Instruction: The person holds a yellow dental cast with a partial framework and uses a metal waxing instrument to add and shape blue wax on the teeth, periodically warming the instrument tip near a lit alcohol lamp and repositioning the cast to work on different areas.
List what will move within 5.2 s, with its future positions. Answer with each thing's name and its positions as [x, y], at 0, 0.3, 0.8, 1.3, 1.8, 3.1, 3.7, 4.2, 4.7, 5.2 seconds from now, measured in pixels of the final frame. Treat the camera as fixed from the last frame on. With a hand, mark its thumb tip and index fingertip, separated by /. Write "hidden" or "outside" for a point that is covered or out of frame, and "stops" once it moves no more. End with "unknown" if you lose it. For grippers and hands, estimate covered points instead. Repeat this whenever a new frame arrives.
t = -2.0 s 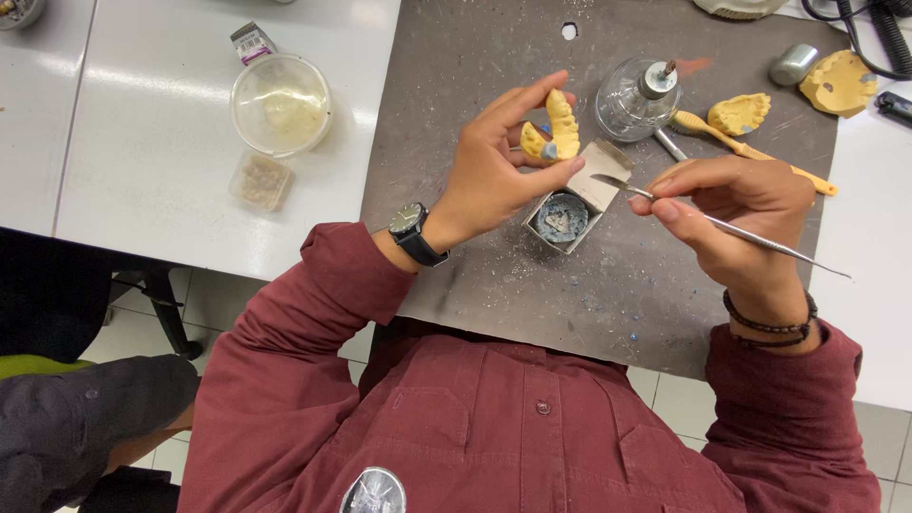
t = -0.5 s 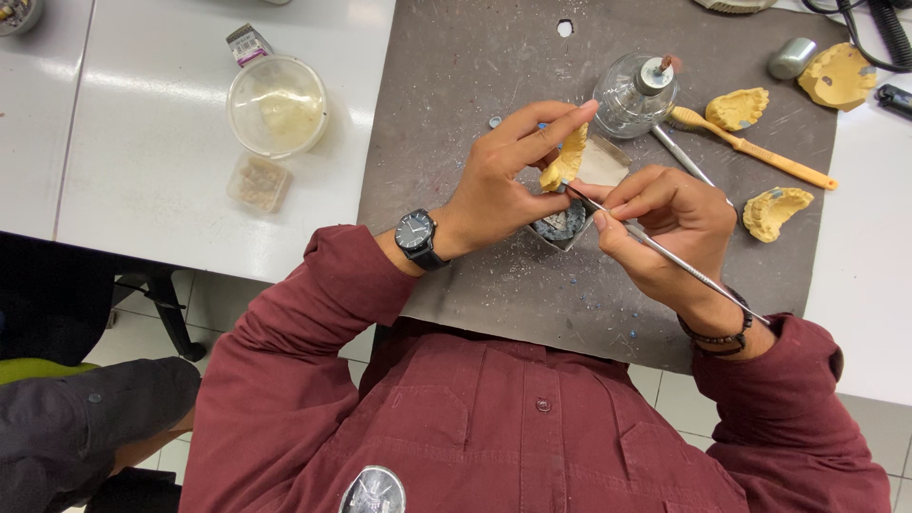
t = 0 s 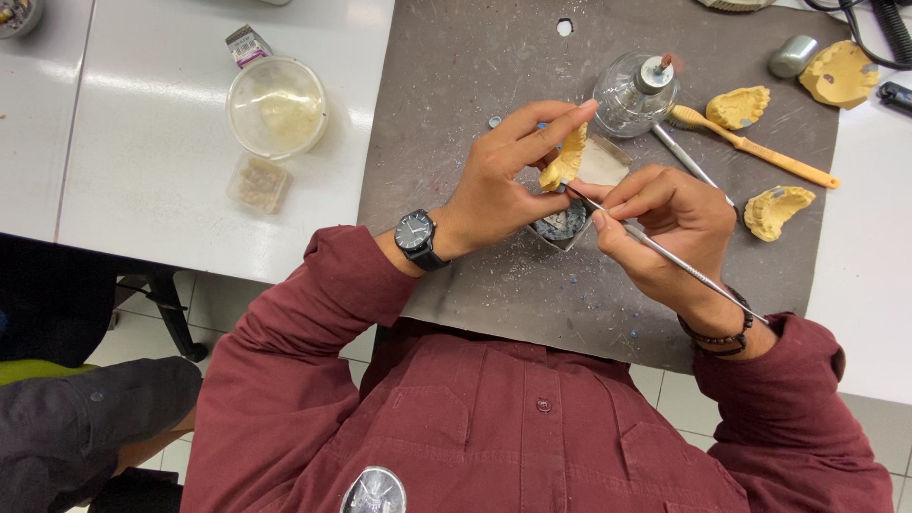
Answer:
yellow horseshoe dental cast with blue wax tooth: [566, 160] [564, 159] [564, 160] [564, 159] [565, 159] [566, 174] [569, 191] [577, 150] [576, 155] [560, 153]
thin metal waxing instrument: [668, 255] [668, 255] [666, 255] [665, 256] [666, 255] [697, 161] [696, 158] [697, 156] [719, 164] [663, 263]
left hand: [571, 194]/[595, 106] [569, 195]/[594, 106] [570, 194]/[592, 108] [570, 194]/[593, 107] [568, 192]/[588, 113] [558, 191]/[587, 143] [557, 213]/[584, 168] [583, 187]/[590, 87] [585, 193]/[573, 104] [574, 182]/[541, 111]
right hand: [598, 211]/[619, 219] [600, 211]/[622, 215] [598, 213]/[618, 219] [595, 216]/[615, 222] [595, 214]/[616, 219] [683, 123]/[689, 119] [680, 118]/[688, 120] [679, 117]/[687, 118] [686, 118]/[691, 106] [605, 215]/[626, 219]

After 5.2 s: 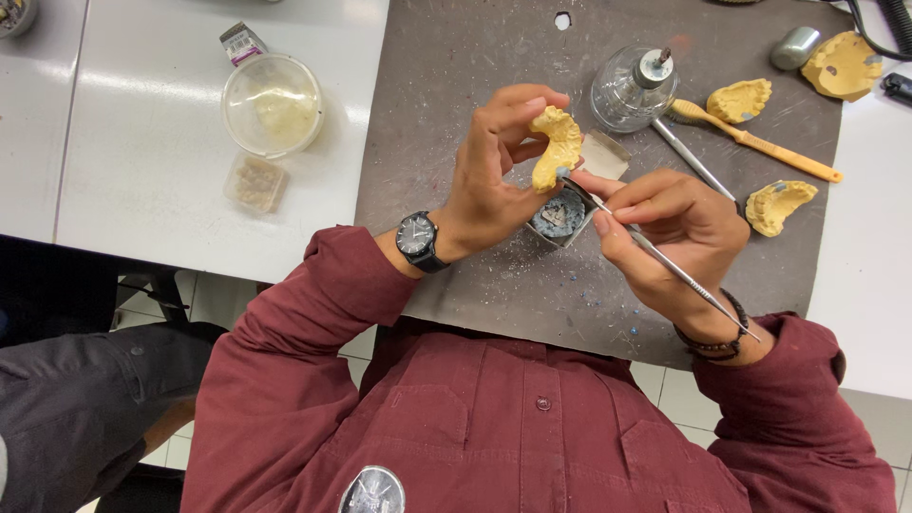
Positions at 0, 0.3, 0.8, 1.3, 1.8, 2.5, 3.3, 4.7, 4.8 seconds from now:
thin metal waxing instrument: [663, 259] [650, 265] [648, 266] [649, 265] [649, 265] [653, 267] [655, 271] [687, 237] [686, 238]
left hand: [573, 178]/[539, 106] [571, 180]/[534, 111] [569, 176]/[539, 115] [570, 177]/[539, 113] [570, 177]/[542, 114] [569, 177]/[540, 114] [569, 182]/[538, 115] [573, 176]/[549, 98] [574, 178]/[555, 98]
right hand: [604, 211]/[625, 215] [591, 215]/[611, 219] [585, 215]/[604, 220] [587, 213]/[606, 221] [589, 214]/[607, 220] [590, 212]/[611, 223] [592, 215]/[611, 224] [640, 184]/[672, 183] [639, 185]/[671, 184]

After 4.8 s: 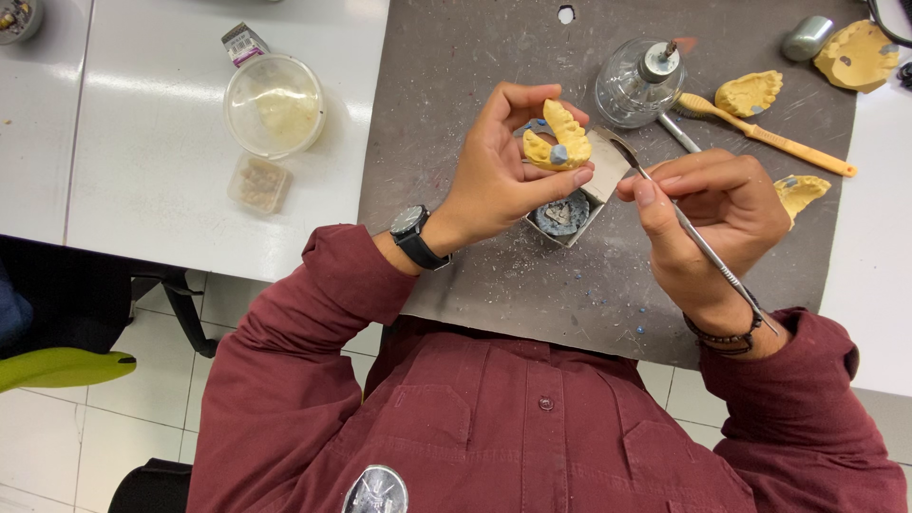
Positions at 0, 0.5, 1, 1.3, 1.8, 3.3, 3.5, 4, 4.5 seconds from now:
yellow horseshoe dental cast with blue wax tooth: [560, 141] [575, 190] [566, 205] [563, 207] [555, 210] [423, 47] [430, 50] [506, 103] [556, 192]
thin metal waxing instrument: [694, 235] [731, 220] [683, 226] [683, 247] [640, 223] [679, 193] stops
small blue-gray wax crown: hidden [495, 116] [495, 116] [495, 116] [495, 116] [495, 116] [523, 121] [615, 138] [629, 173]
left hand: [579, 175]/[559, 93] [563, 210]/[615, 155] [559, 228]/[582, 189] [574, 241]/[580, 190] [551, 233]/[619, 159] [434, 63]/[426, 13] [442, 59]/[428, 2] [536, 124]/[525, 48] [564, 225]/[595, 156]
right hand: [645, 182]/[678, 180] [741, 178]/[715, 181] [649, 197]/[662, 177] [655, 203]/[654, 185] [587, 207]/[614, 184] [759, 73]/[806, 13] [513, 157]/[506, 128] [624, 145]/[630, 126] [630, 180]/[641, 159]

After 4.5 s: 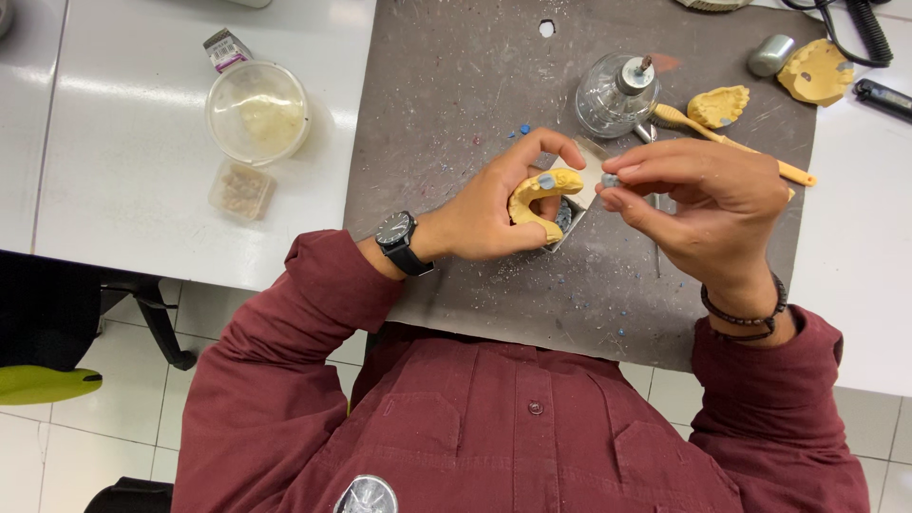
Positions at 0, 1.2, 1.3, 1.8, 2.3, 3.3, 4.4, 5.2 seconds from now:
silver craft knife: [646, 134] [646, 134] [646, 134] [646, 134] [646, 134] [646, 134] [831, 141] [634, 263]
small blue-gray wax crown: [608, 181] [571, 193] [580, 191] [573, 196] [571, 200] [586, 187] [634, 164] [634, 164]
left hand: [547, 231]/[576, 165] [545, 250]/[591, 156] [547, 249]/[588, 156] [551, 251]/[590, 155] [535, 240]/[596, 152] [535, 233]/[595, 137] [563, 240]/[592, 167] [572, 247]/[580, 174]
right hand: [610, 188]/[619, 168] [579, 208]/[595, 173] [587, 201]/[604, 168] [579, 206]/[589, 182] [573, 217]/[583, 194] [594, 194]/[607, 178] [785, 138]/[796, 137] [584, 231]/[604, 215]

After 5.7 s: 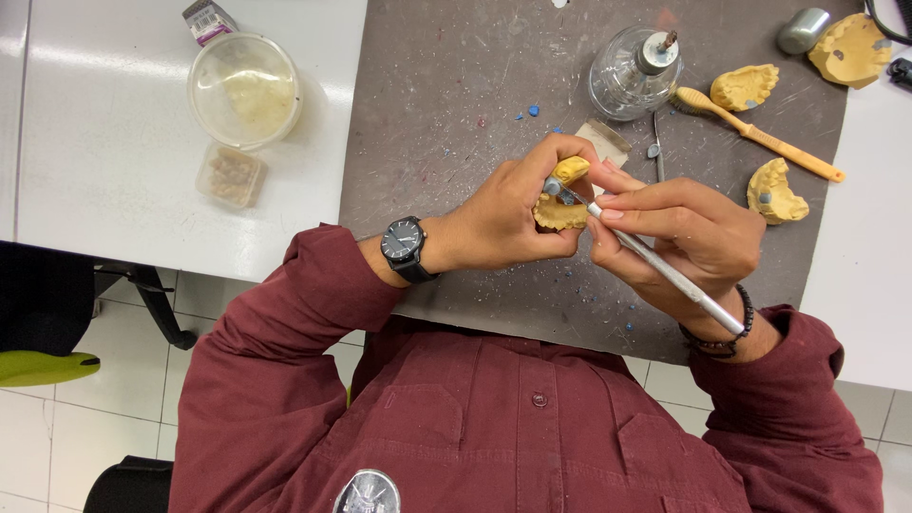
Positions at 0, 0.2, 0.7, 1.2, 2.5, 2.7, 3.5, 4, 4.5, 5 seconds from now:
yellow horseshoe dental cast with blue wax tooth: [559, 197] [558, 197] [557, 196] [558, 196] [558, 196] [560, 197] [555, 193] [555, 193] [556, 214] [559, 225]
silver craft knife: [663, 266] [661, 267] [655, 269] [662, 266] [659, 263] [690, 269] [738, 137] stops
small blue-gray wax crown: [653, 152] [653, 152] [653, 152] [653, 152] [653, 152] [653, 152] [653, 152] [649, 159] [647, 182] [626, 195]
left hand: [578, 230]/[594, 158] [581, 230]/[595, 160] [575, 228]/[594, 157] [576, 229]/[595, 160] [573, 229]/[590, 157] [572, 232]/[591, 161] [573, 241]/[591, 147] [572, 245]/[590, 153] [564, 260]/[600, 179] [567, 270]/[607, 189]
right hand: [588, 219]/[611, 206] [588, 219]/[610, 205] [586, 215]/[608, 206] [589, 218]/[611, 204] [585, 215]/[608, 204] [616, 218]/[637, 211] [638, 166]/[661, 143] [640, 168]/[647, 150] [653, 190]/[656, 171] [623, 200]/[637, 178]

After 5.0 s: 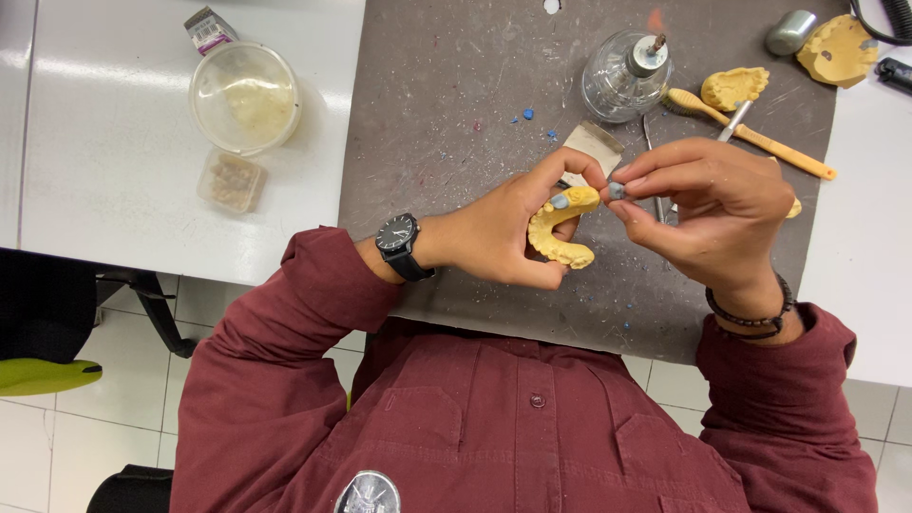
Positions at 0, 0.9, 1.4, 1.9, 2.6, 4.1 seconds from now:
yellow horseshoe dental cast with blue wax tooth: [554, 225] [556, 243] [556, 246] [556, 245] [555, 244] [568, 223]
small blue-gray wax crown: [616, 191] [577, 212] [579, 219] [577, 219] [579, 224] hidden
left hand: [564, 270]/[601, 189] [558, 280]/[612, 142] [552, 282]/[616, 147] [552, 280]/[613, 148] [551, 279]/[619, 144] [567, 215]/[628, 223]
right hand: [617, 199]/[630, 178] [590, 225]/[597, 201] [591, 230]/[592, 208] [595, 242]/[597, 215] [587, 237]/[592, 213] [587, 235]/[608, 201]

